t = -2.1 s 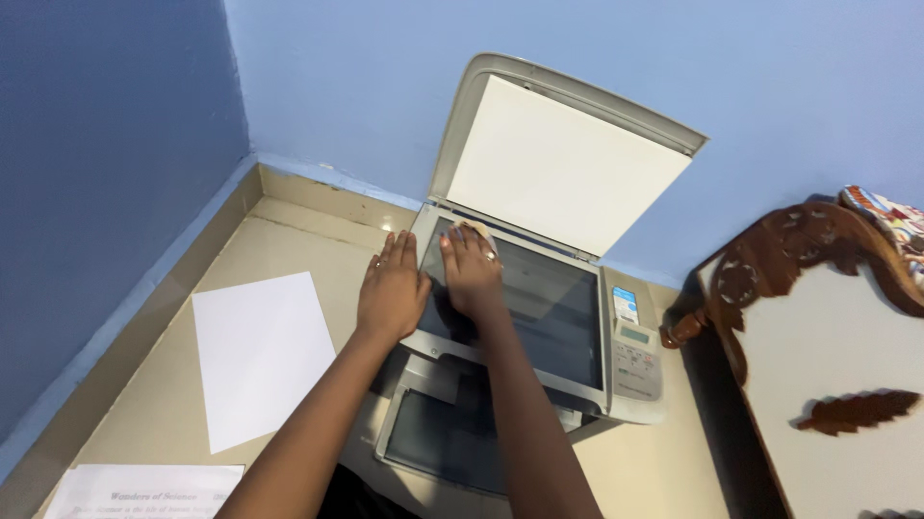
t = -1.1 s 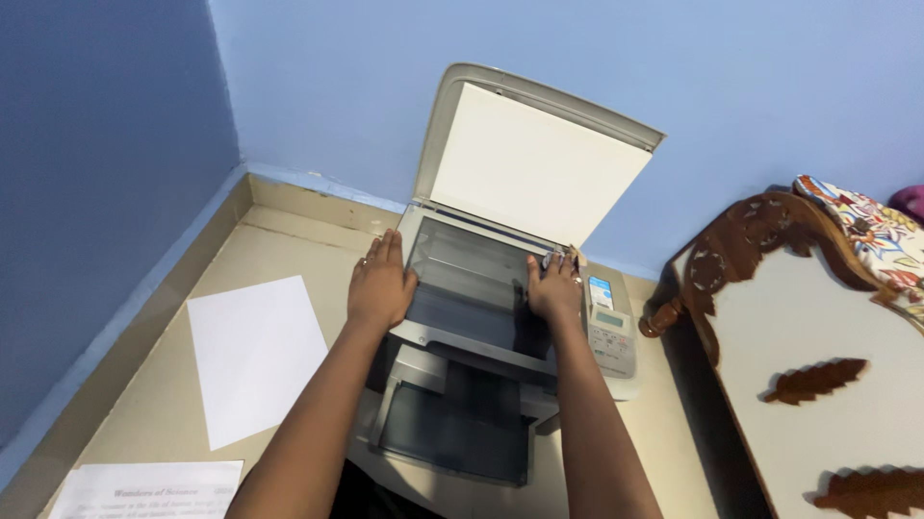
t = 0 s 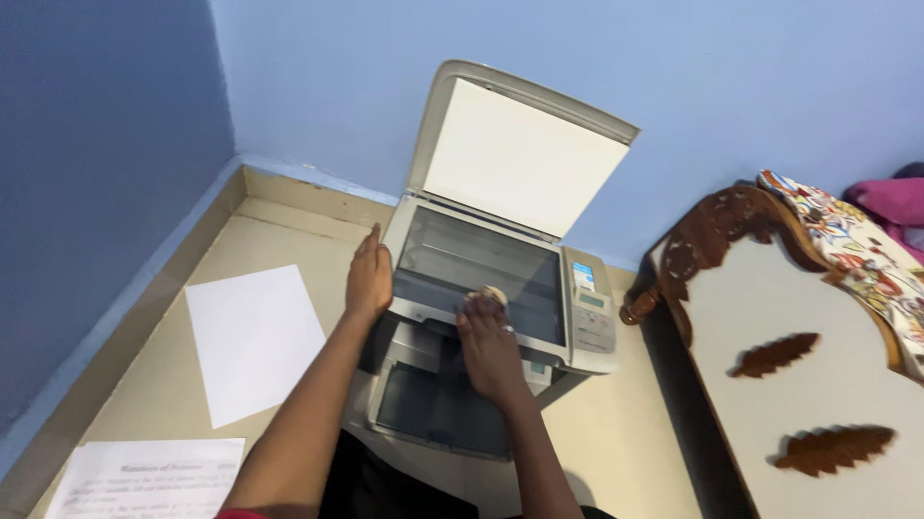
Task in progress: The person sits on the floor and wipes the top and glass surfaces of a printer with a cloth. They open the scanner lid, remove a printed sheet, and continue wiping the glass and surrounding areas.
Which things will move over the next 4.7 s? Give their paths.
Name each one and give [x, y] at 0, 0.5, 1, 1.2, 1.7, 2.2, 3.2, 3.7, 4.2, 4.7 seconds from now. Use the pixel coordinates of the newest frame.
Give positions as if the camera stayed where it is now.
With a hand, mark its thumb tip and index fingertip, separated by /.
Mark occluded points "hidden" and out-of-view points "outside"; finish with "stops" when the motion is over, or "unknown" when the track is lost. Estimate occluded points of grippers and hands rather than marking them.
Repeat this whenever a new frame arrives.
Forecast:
purple and beige patterned cloth: [488, 301] [405, 250] [431, 209] [440, 210] [537, 254] [541, 291] [542, 283] [541, 275] [547, 325] [477, 316]
right hand: [462, 319]/[469, 300] [391, 271]/[383, 264] [403, 219]/[410, 198] [409, 219]/[423, 201] [512, 241]/[531, 229] [519, 275]/[543, 265] [516, 270]/[541, 258] [524, 271]/[538, 252] [533, 337]/[533, 319] [468, 316]/[465, 307]

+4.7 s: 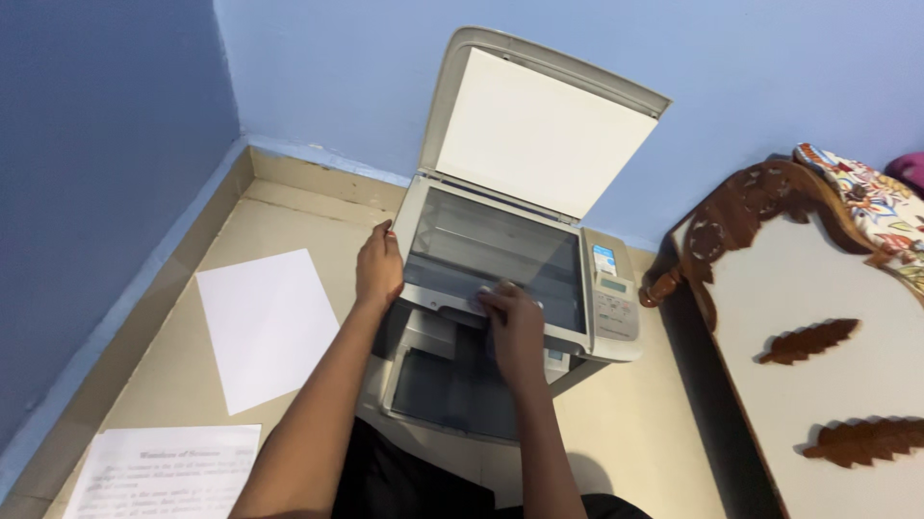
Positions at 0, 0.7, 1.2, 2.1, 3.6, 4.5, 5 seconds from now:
purple and beige patterned cloth: [495, 303] [432, 277] [545, 317] [572, 277] [433, 194] [396, 247] [439, 284]
left hand: [389, 233]/[388, 221] [381, 226]/[382, 216] [380, 227]/[379, 219] [393, 239]/[385, 212] [398, 235]/[393, 212] [353, 224]/[369, 204] [389, 257]/[381, 226]
right hand: [486, 303]/[483, 294] [423, 281]/[414, 278] [534, 316]/[530, 312] [560, 272]/[563, 282] [431, 192]/[426, 180] [402, 283]/[385, 271] [447, 327]/[421, 299]

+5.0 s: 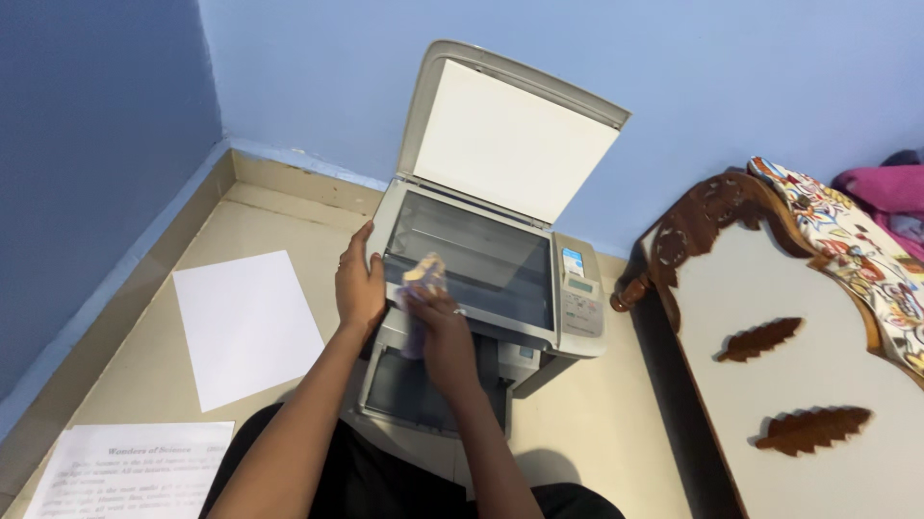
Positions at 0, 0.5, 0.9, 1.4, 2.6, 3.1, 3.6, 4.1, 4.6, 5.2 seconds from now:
purple and beige patterned cloth: [424, 283] [553, 321] [540, 286] [551, 251] [418, 197] [421, 246] [429, 203] [414, 245] [440, 279] [547, 316]
left hand: [376, 258]/[368, 228] [385, 263]/[374, 231] [402, 257]/[380, 214] [410, 246]/[389, 208] [393, 229]/[384, 203] [385, 231]/[379, 210] [390, 236]/[382, 212] [378, 227]/[381, 208] [379, 242]/[377, 215] [373, 247]/[374, 221]
right hand: [432, 324]/[407, 297] [544, 355]/[534, 326] [508, 291]/[537, 277] [511, 249]/[545, 238] [393, 208]/[397, 190] [405, 275]/[396, 256] [408, 219]/[410, 203] [412, 271]/[390, 255] [439, 305]/[414, 289] [546, 349]/[529, 321]

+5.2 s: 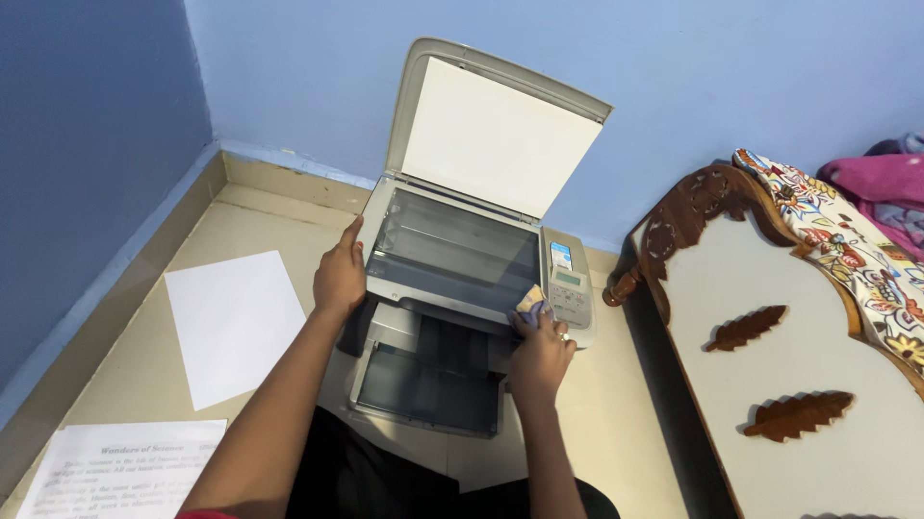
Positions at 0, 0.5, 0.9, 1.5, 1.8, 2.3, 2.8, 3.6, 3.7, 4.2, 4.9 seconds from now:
purple and beige patterned cloth: [531, 308] [431, 279] [393, 267] [548, 366] [543, 342] [535, 320] [557, 293] [554, 290] [555, 298] [535, 317] [376, 240]
left hand: [358, 244]/[359, 219] [354, 240]/[356, 216] [354, 241]/[356, 217] [389, 251]/[390, 226] [495, 325]/[492, 287] [503, 334]/[496, 287] [509, 337]/[495, 287] [504, 336]/[492, 285] [503, 335]/[493, 285] [450, 304]/[435, 255] [350, 259]/[341, 231]
right hand: [531, 340]/[515, 314] [425, 314]/[409, 288] [390, 305]/[372, 276] [571, 355]/[560, 326] [545, 340]/[550, 310] [534, 323]/[535, 308] [534, 274]/[530, 272] [529, 276]/[531, 264] [528, 289]/[529, 276] [527, 321]/[518, 307] [371, 274]/[356, 245]

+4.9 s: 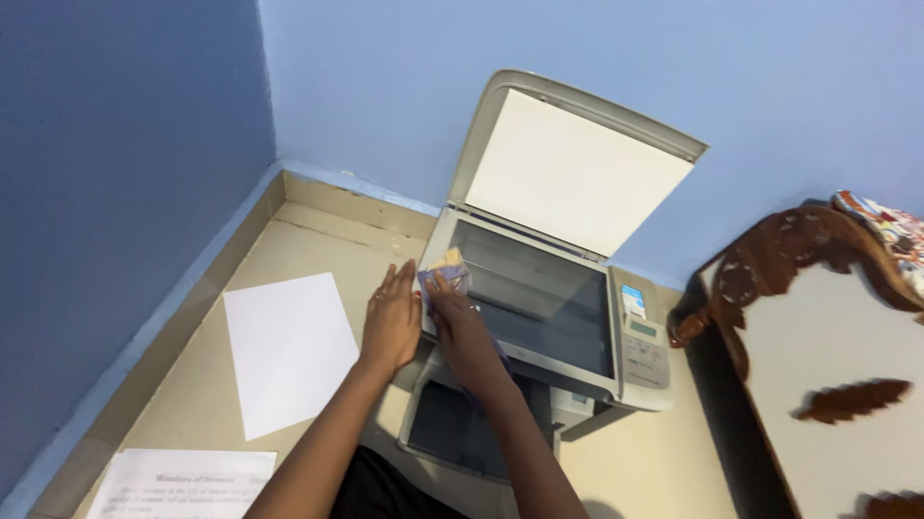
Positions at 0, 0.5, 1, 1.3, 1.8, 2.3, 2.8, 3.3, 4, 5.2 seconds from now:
purple and beige patterned cloth: [446, 280] [460, 237] [480, 233] [548, 259] [563, 269] [527, 251] [607, 286] [488, 237] [473, 314] [565, 293]
left hand: [415, 295]/[407, 263] [417, 293]/[412, 259] [415, 293]/[411, 260] [417, 293]/[411, 260] [433, 271]/[416, 238] [432, 268]/[417, 237] [433, 270]/[416, 238] [436, 269]/[420, 237] [431, 268]/[419, 238] [433, 271]/[421, 246]
right hand: [438, 317]/[426, 285] [430, 254]/[431, 225] [448, 232]/[462, 212] [515, 250]/[538, 232] [528, 257]/[547, 242] [491, 256]/[511, 233] [558, 271]/[594, 261] [454, 236]/[467, 223] [470, 334]/[452, 316] [552, 262]/[571, 246]

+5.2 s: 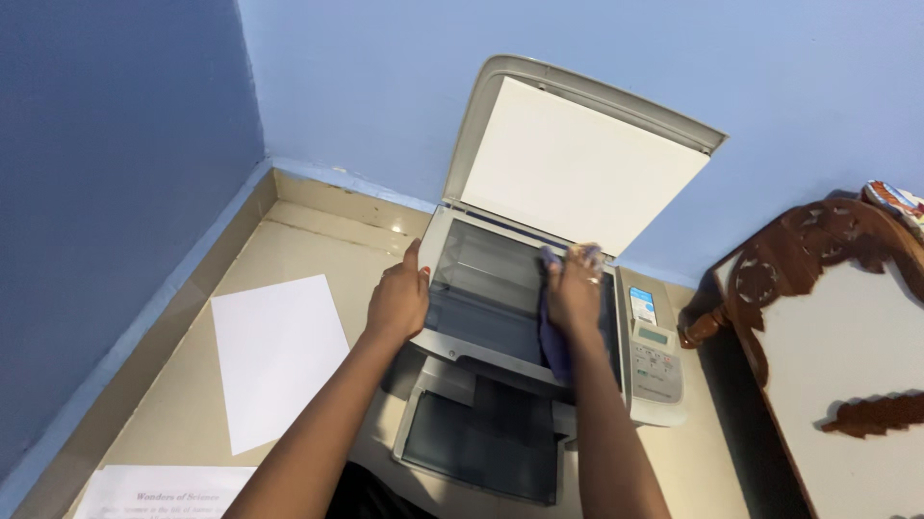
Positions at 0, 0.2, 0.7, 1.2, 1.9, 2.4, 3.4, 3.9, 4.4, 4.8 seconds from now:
purple and beige patterned cloth: [567, 291] [501, 262] [451, 236] [572, 292] [581, 361] [596, 382] [438, 333] [590, 406] [599, 389] [598, 378]
left hand: [425, 270]/[413, 243] [427, 264]/[413, 241] [425, 264]/[414, 241] [419, 272]/[409, 239] [417, 268]/[407, 240] [416, 280]/[404, 249] [416, 284]/[405, 256] [460, 332]/[441, 279] [570, 429]/[579, 373] [573, 433]/[584, 376]
right hand: [553, 259]/[573, 241] [487, 249]/[500, 227] [437, 236]/[444, 211] [562, 265]/[585, 245] [571, 349]/[606, 330] [599, 416]/[596, 371] [435, 370]/[425, 322] [602, 431]/[602, 379] [598, 424]/[601, 376] [591, 410]/[592, 374]

